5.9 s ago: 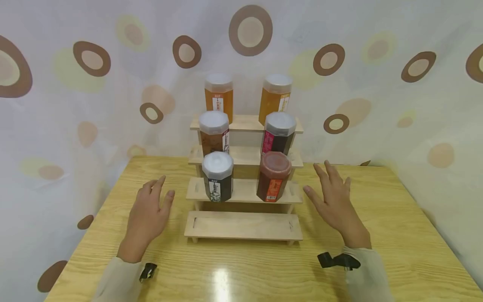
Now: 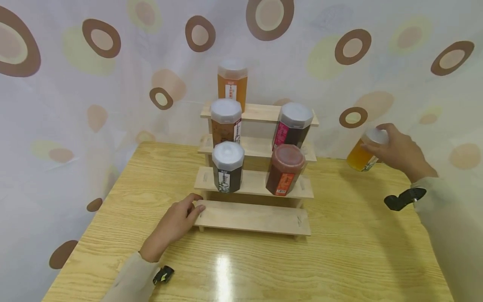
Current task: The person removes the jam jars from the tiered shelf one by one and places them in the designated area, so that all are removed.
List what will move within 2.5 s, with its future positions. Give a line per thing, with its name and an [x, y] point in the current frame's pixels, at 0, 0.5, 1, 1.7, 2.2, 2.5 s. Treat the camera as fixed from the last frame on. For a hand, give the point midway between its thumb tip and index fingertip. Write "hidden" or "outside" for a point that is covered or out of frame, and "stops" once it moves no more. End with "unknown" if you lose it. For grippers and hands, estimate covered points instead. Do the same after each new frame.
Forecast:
yellow jam jar with white lid: [367, 150] [359, 162] [356, 167] stops
right hand: [371, 136] [363, 149] [360, 155] [360, 154] [365, 143] [360, 108]

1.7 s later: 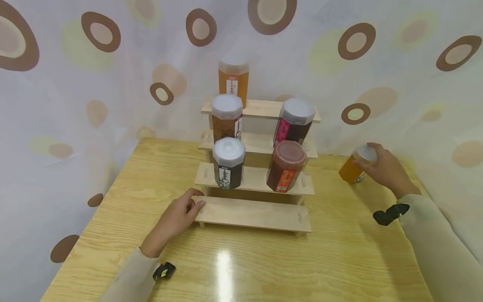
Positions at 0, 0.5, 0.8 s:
right hand: [362, 151] [368, 140] [363, 105]

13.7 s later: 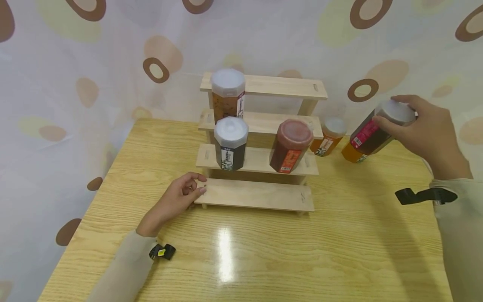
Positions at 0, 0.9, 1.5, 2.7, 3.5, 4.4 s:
dark jam jar with pink label: [380, 128] [375, 156] [369, 162] [366, 165] stops
right hand: [384, 110] [380, 144] [374, 149] [369, 152] [368, 154] [331, 98]

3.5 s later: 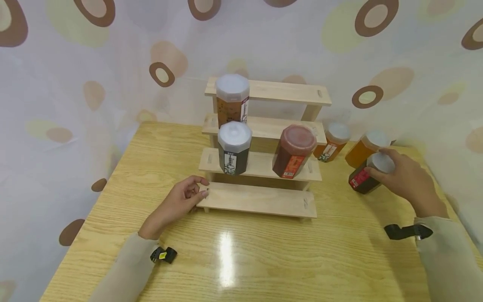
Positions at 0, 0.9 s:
right hand: [372, 160] [335, 104]

